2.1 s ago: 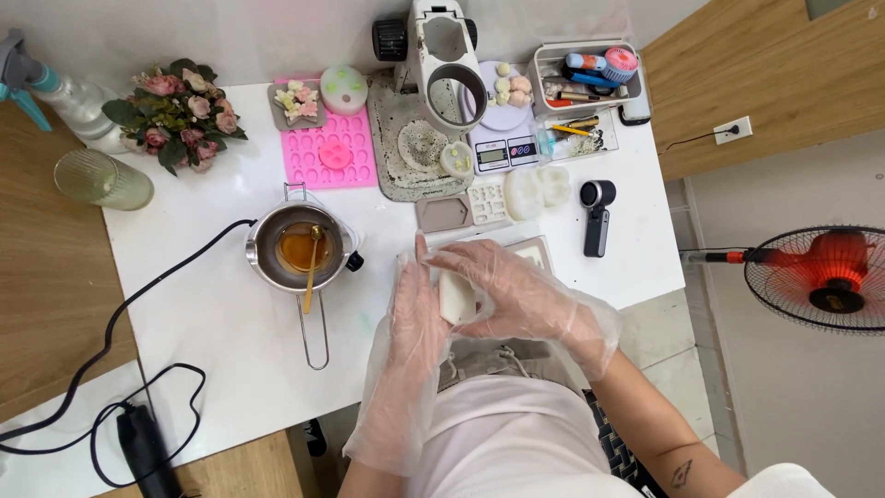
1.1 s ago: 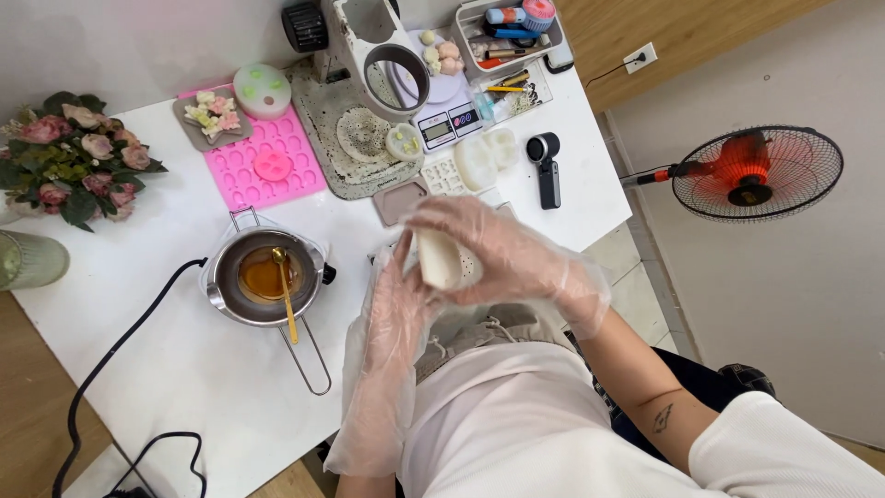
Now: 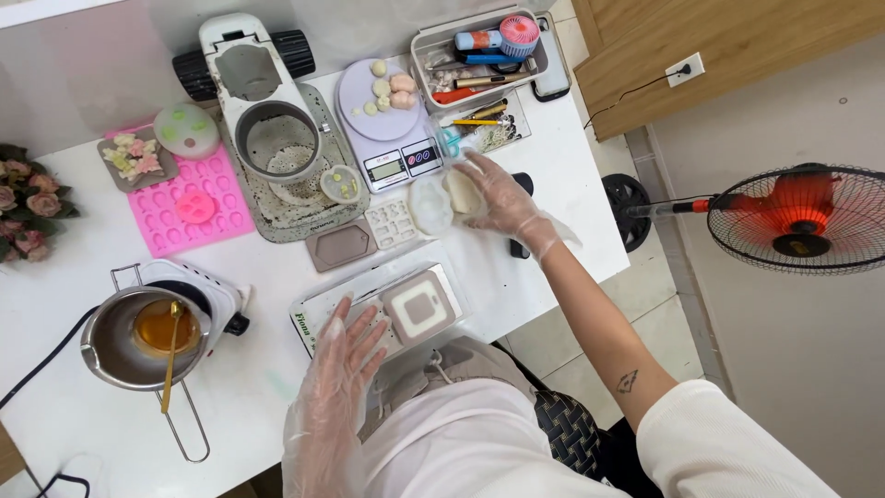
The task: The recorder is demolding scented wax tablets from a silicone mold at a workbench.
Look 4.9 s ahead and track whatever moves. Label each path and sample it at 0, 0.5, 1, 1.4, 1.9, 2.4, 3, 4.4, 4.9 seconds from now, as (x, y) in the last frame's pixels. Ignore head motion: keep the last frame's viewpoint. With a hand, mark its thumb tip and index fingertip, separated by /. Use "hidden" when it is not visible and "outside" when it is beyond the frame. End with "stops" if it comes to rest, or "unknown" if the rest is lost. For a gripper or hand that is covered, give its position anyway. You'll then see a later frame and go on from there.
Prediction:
white hexagonal wax tablet: (463, 191) (462, 177) (465, 177) (473, 177) (341, 193) (277, 140) (274, 145) stops
translucent patterned silicone mold: hidden hidden hidden (468, 195) (324, 205) (262, 152) (249, 155) (255, 187) (255, 187)
translucent oval silicone mold: (430, 206) (430, 206) (430, 206) (430, 206) (430, 206) (430, 206) (430, 206) (448, 198) (343, 126)
left hand: (332, 330)/(346, 301) (343, 330)/(354, 304) (321, 354)/(337, 320) (290, 365)/(318, 324) (262, 345)/(294, 302) (264, 331)/(295, 299) (270, 339)/(295, 300) (319, 365)/(324, 324) (312, 396)/(321, 346)
right hand: (464, 220)/(452, 168) (446, 183)/(484, 156) (451, 179)/(484, 167) (465, 176)/(484, 181) (342, 168)/(362, 146) (270, 161)/(281, 140) (276, 170)/(299, 128) (436, 204)/(463, 187) (339, 134)/(357, 102)

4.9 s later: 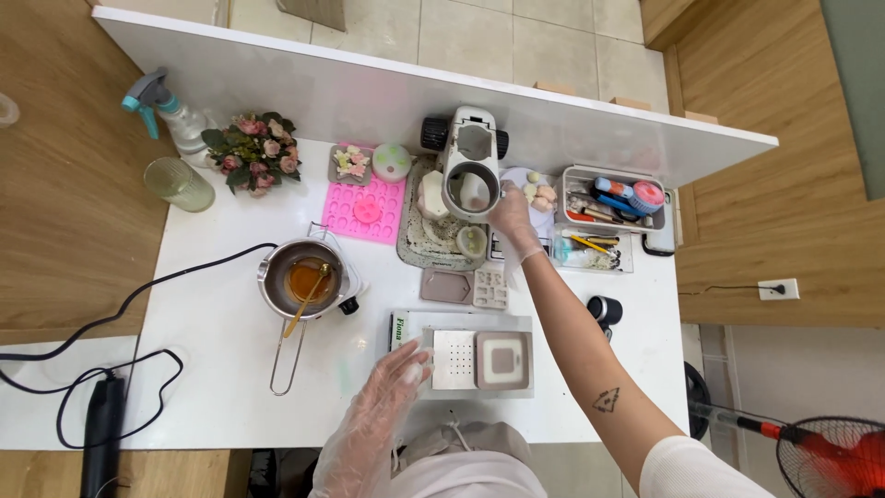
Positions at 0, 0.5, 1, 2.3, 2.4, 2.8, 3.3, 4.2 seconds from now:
mauve rectangular silicone mold with white wax: (502, 360) (502, 360) (502, 360) (510, 353) (508, 358) (504, 353) (456, 376) (403, 365)
left hand: (407, 372)/(416, 343) (385, 368)/(396, 350) (396, 367)/(407, 347) (501, 367)/(472, 337) (496, 366)/(472, 343) (491, 341)/(475, 353) (447, 357)/(446, 331) (383, 318)/(414, 324)
right hand: (476, 202)/(497, 187) (498, 214)/(516, 197) (545, 319)/(549, 306) (537, 343)/(543, 343) (532, 342)/(539, 346) (517, 325)/(516, 332) (515, 321)/(506, 333) (489, 316)/(501, 329)

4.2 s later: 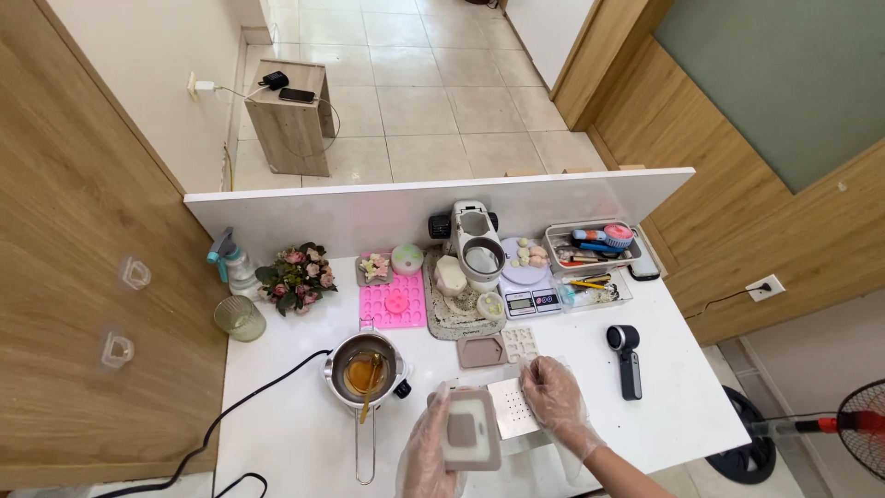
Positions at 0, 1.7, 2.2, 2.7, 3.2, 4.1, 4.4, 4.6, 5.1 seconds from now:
mauve rectangular silicone mold with white wax: (467, 429) (636, 414) (642, 414) (630, 448) (564, 417) (521, 382) (531, 387) (527, 382) (533, 388)
left hand: (438, 392)/(465, 392) (600, 379)/(606, 382) (583, 381)/(582, 378) (569, 406)/(561, 398) (520, 396)/(513, 370) (475, 365)/(481, 350) (475, 366)/(491, 348) stops
right hand: (524, 371)/(538, 381) (614, 366)/(571, 373) (587, 428)/(579, 447) (520, 375)/(523, 384) (534, 382)/(530, 392) (530, 387)/(531, 377) stops

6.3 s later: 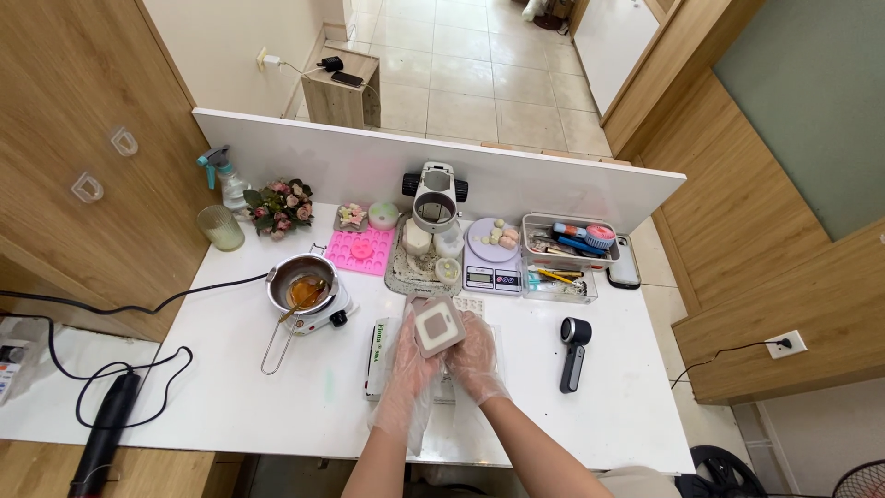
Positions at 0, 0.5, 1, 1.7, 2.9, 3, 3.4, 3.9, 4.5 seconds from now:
left hand: (408, 312)/(428, 307) (408, 312)/(428, 306) (405, 311)/(430, 301) (389, 316)/(432, 300) (394, 318)/(432, 308) stops

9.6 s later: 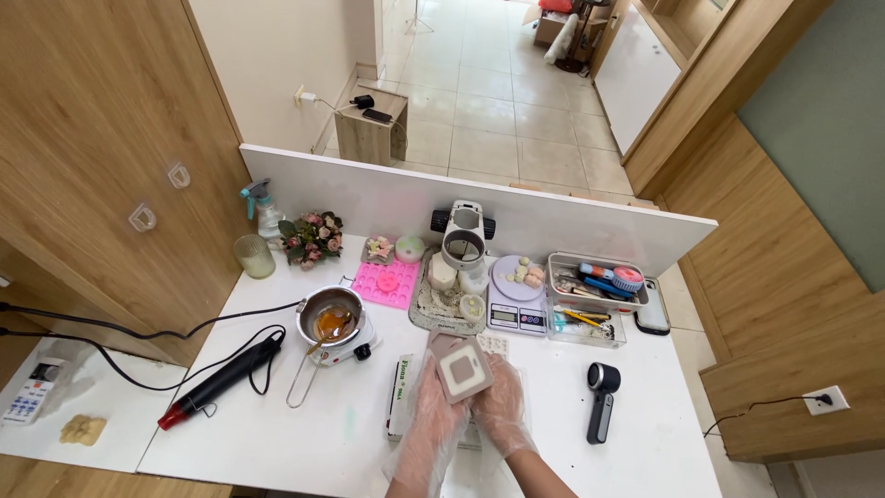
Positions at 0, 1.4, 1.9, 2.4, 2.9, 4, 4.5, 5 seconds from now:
left hand: (429, 358)/(457, 347) (427, 354)/(454, 344) (429, 355)/(455, 345) (431, 354)/(457, 343) (431, 355)/(458, 343) (429, 354)/(456, 343) (428, 358)/(452, 350) (453, 345)/(453, 348)
right hand: (470, 378)/(472, 363) (471, 372)/(472, 360) (467, 376)/(471, 360) (473, 375)/(475, 360) (469, 377)/(473, 358) (469, 376)/(473, 364) (469, 375)/(471, 360) (495, 351)/(489, 368)

